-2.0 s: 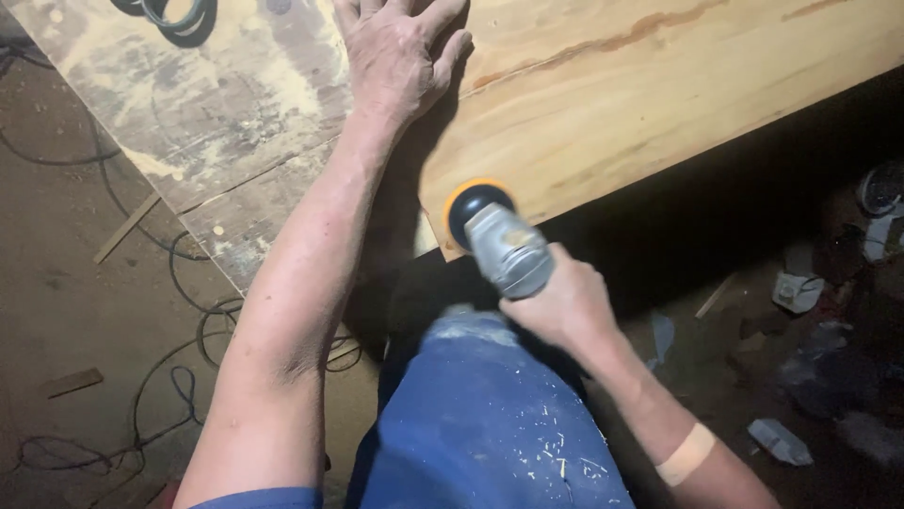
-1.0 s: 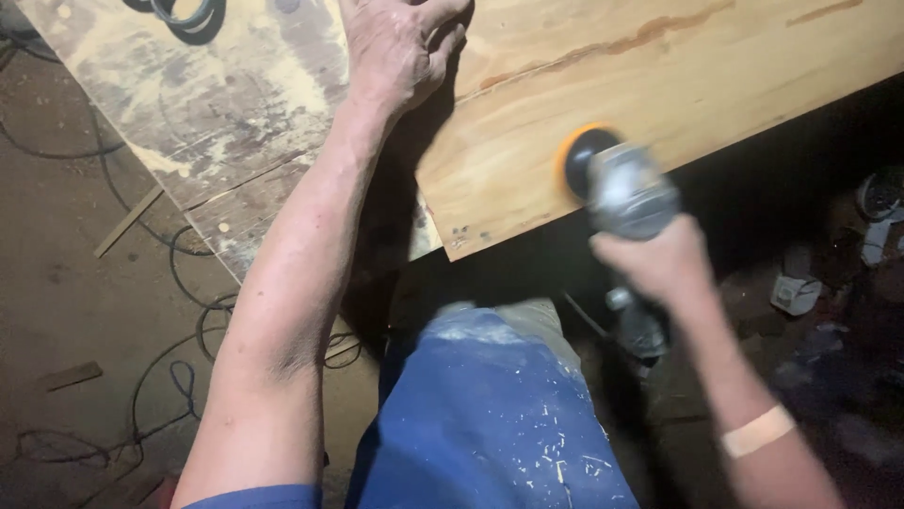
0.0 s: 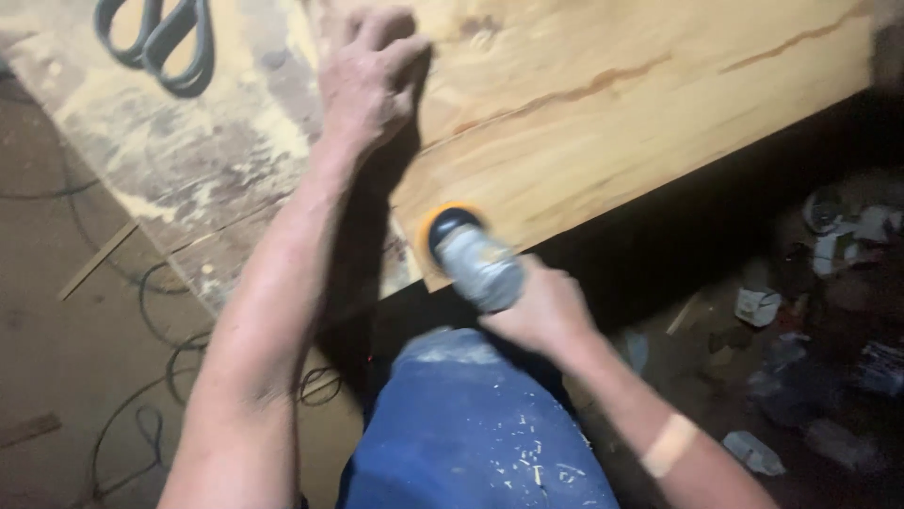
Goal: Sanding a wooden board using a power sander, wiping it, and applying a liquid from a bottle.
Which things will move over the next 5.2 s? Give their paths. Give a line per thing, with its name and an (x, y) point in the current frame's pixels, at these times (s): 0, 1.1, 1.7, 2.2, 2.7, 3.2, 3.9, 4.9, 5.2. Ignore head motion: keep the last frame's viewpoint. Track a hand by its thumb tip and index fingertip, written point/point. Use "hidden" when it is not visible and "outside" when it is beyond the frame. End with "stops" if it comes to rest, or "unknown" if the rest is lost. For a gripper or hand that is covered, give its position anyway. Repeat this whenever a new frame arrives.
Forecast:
grey power sander with orange disc: (476, 263) (768, 41) (639, 93) (541, 121) (438, 163) (552, 120) outside (534, 19) (447, 72)
wide light wooden board: (621, 92) (626, 64) outside (610, 42) (587, 50) (615, 53) (606, 73) (621, 22) (598, 47)
left hand: (425, 58)/(431, 46) (361, 47)/(368, 17) (360, 24)/outside (424, 278)/(421, 278) (433, 277)/(429, 284) (431, 282)/(427, 286) (435, 282)/(418, 289) stops
right hand: (483, 311)/(509, 271) (721, 97)/(742, 89) (616, 140)/(645, 131) (520, 176)/(562, 156) (424, 214)/(455, 185) (523, 178)/(562, 153) (631, 51)/(647, 20) (503, 90)/(537, 55) (433, 149)/(472, 97)

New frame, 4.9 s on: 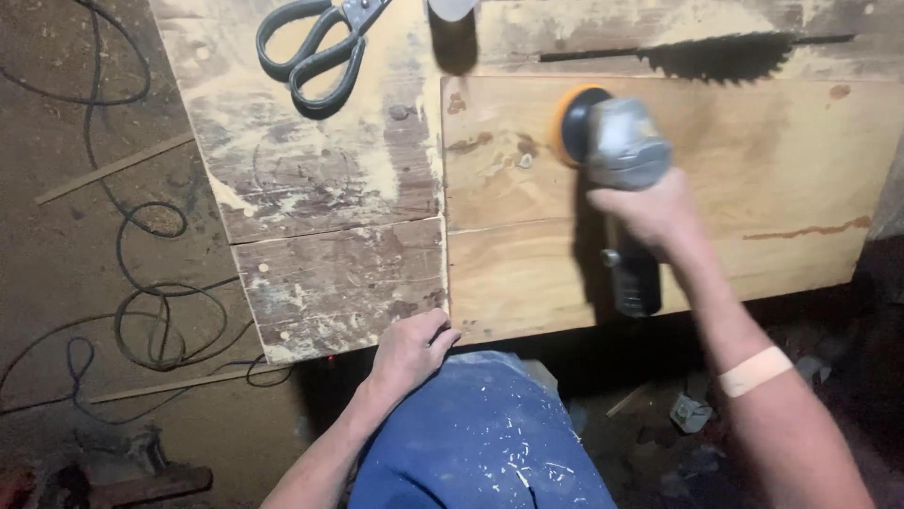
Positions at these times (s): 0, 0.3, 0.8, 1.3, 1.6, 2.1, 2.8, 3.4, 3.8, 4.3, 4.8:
grey power sander with orange disc: (626, 156) (541, 171) (510, 114) (525, 154) (514, 141) (662, 185) (550, 218) (850, 260) outside (861, 247) (763, 259)
wide light wooden board: (692, 184) (667, 194) (667, 193) (656, 197) (662, 196) (619, 212) (660, 212) (662, 196) (658, 182) (670, 189) (670, 193)
left hand: (455, 334)/(442, 336) (455, 334)/(442, 337) (455, 335)/(441, 337) (457, 335)/(441, 338) (456, 334)/(441, 333) (456, 331)/(439, 332) (515, 340)/(511, 332) (592, 217)/(564, 193) (578, 213)/(581, 190) (597, 209)/(591, 189) (595, 210)/(579, 190)
right hand: (582, 202)/(614, 180) (510, 232)/(550, 194) (480, 181)/(520, 144) (497, 213)/(530, 179) (486, 206)/(525, 177) (616, 216)/(643, 201) (540, 271)/(562, 251) (832, 291)/(829, 287) (896, 270)/(894, 271) (841, 274)/(843, 279) (763, 290)/(765, 272)

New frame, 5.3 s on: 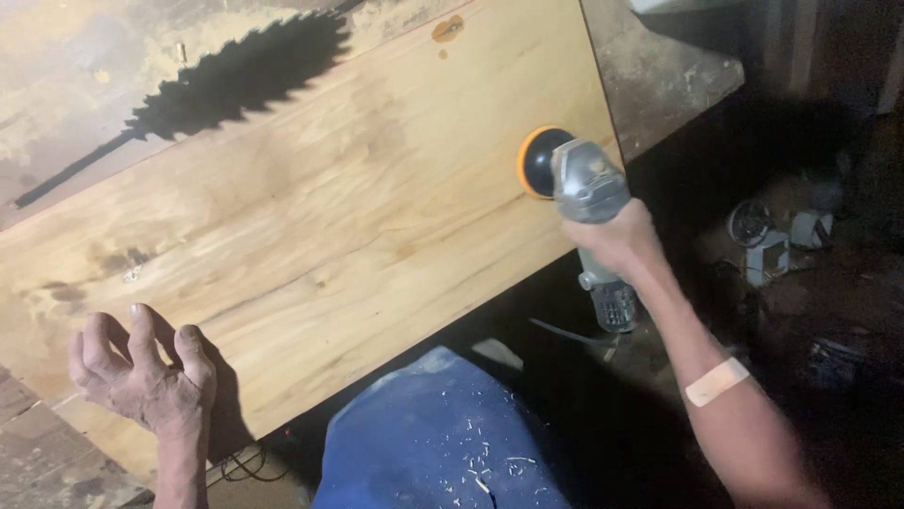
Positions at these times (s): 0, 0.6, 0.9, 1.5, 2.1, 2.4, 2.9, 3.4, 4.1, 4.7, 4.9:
grey power sander with orange disc: (589, 188) (601, 191) (502, 238) (613, 177) (645, 169) (557, 130) (531, 10) (429, 56) (562, 23) (254, 229) (189, 286)
wide light wooden board: (318, 226) (329, 219) (328, 221) (324, 220) (332, 216) (312, 225) (305, 237) (308, 240) (321, 258) (351, 282) (354, 263)
left hand: (172, 327)/(147, 312) (172, 324)/(149, 309) (167, 324)/(146, 310) (170, 327)/(145, 309) (175, 321)/(146, 309) (175, 322)/(145, 312) (175, 323)/(139, 309) (175, 323)/(144, 312) (146, 347)/(59, 374) (224, 383)/(144, 406) (219, 383)/(140, 406)
right hand: (568, 226)/(576, 225) (579, 232)/(590, 233) (501, 276)/(517, 248) (590, 219)/(598, 219) (620, 207)/(627, 204) (540, 171)/(558, 164) (516, 74)/(526, 43) (439, 119)/(456, 116) (542, 72)/(547, 59) (286, 283)/(310, 245) (234, 319)/(252, 285)

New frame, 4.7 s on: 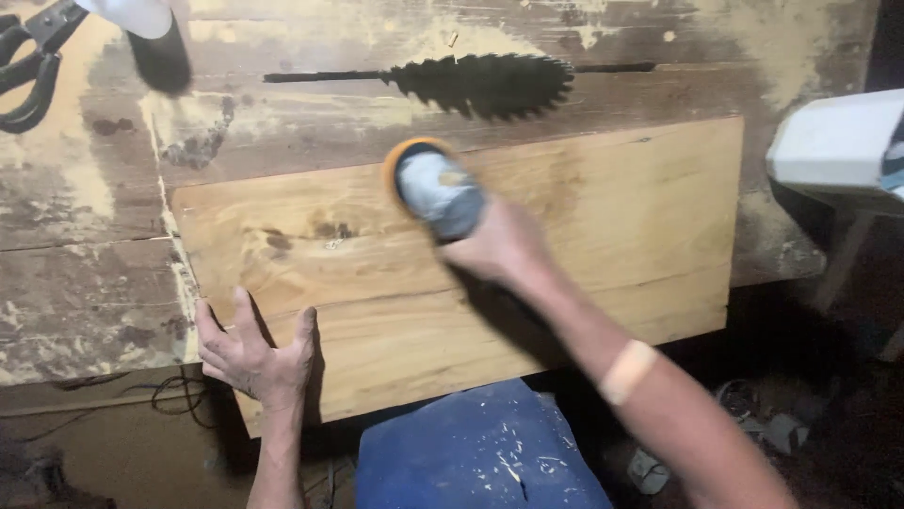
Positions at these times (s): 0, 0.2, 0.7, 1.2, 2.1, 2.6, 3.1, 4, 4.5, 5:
grey power sander with orange disc: (439, 195) (366, 214) (639, 157) (773, 143) (350, 201) (214, 215) (539, 191) (647, 207) (476, 228) (266, 300)
wide light wooden board: (459, 276) (469, 259) (432, 284) (437, 279) (483, 266) (480, 263) (440, 273) (454, 276) (474, 265) (486, 263)
left hand: (316, 307)/(242, 292) (309, 305)/(240, 290) (308, 306)/(241, 289) (303, 305)/(242, 284) (302, 317)/(236, 297) (294, 332)/(246, 310) (297, 327)/(242, 307) (303, 327)/(249, 305) (300, 332)/(244, 308) (243, 371)/(202, 351)
right hand: (447, 248)/(465, 229) (389, 256)/(405, 237) (607, 210)/(611, 208) (725, 185)/(729, 183) (363, 255)/(406, 224) (245, 271)/(290, 221) (530, 234)/(538, 224) (627, 238)/(631, 229) (469, 272)/(509, 246) (305, 341)/(341, 295)

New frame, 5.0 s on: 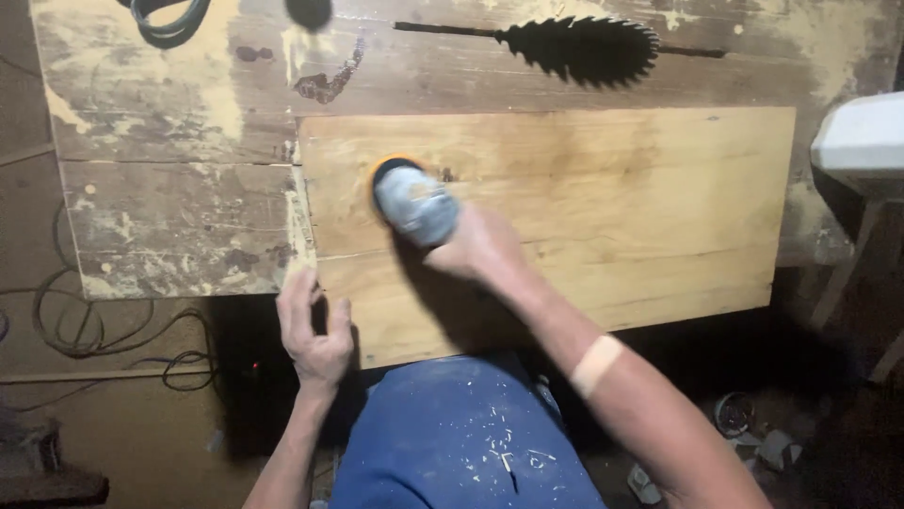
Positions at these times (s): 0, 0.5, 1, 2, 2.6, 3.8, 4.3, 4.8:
grey power sander with orange disc: (415, 205) (714, 192) (438, 227) (620, 313) (390, 259) (187, 153) stops
wide light wooden board: (551, 229) (573, 222) (570, 218) (559, 204) stops
left hand: (344, 298)/(312, 272) (352, 352)/(356, 348) (362, 355)/(360, 349) (519, 396)/(531, 367) (395, 389)/(377, 339) unknown
right hand: (427, 259)/(450, 227) (682, 215)/(696, 215) (449, 266)/(458, 228) (630, 296)/(604, 272) (374, 327)/(368, 275) (679, 155)/(716, 135) outside/(849, 22) outside

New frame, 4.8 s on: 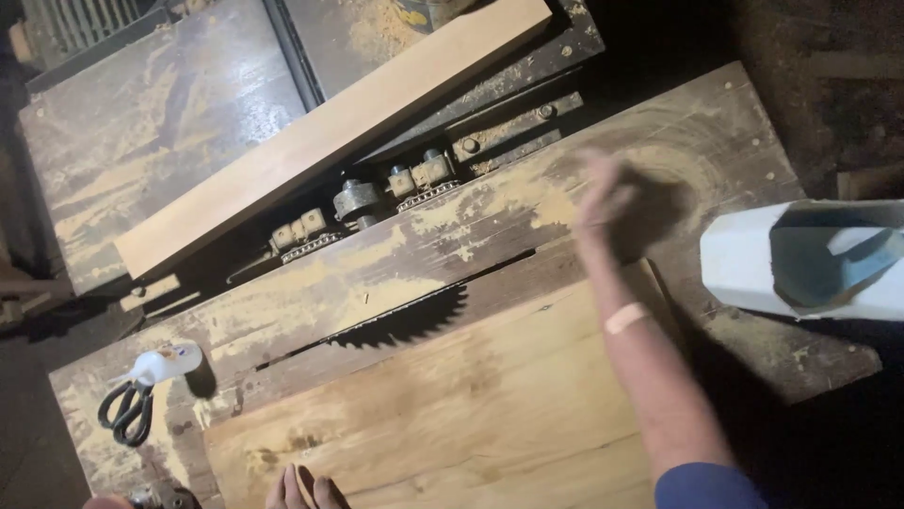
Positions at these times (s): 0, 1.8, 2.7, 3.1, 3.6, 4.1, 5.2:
small white squeeze bottle: (168, 363) (165, 366) outside outside outside outside outside
left hand: (310, 473)/(293, 470) (209, 364)/(139, 373) outside outside outside outside outside
right hand: (600, 142)/(571, 168) (441, 422)/(431, 427) (304, 498)/(307, 438) (353, 465)/(368, 418) (346, 465)/(365, 417) (345, 465)/(365, 418) (514, 225)/(561, 187)

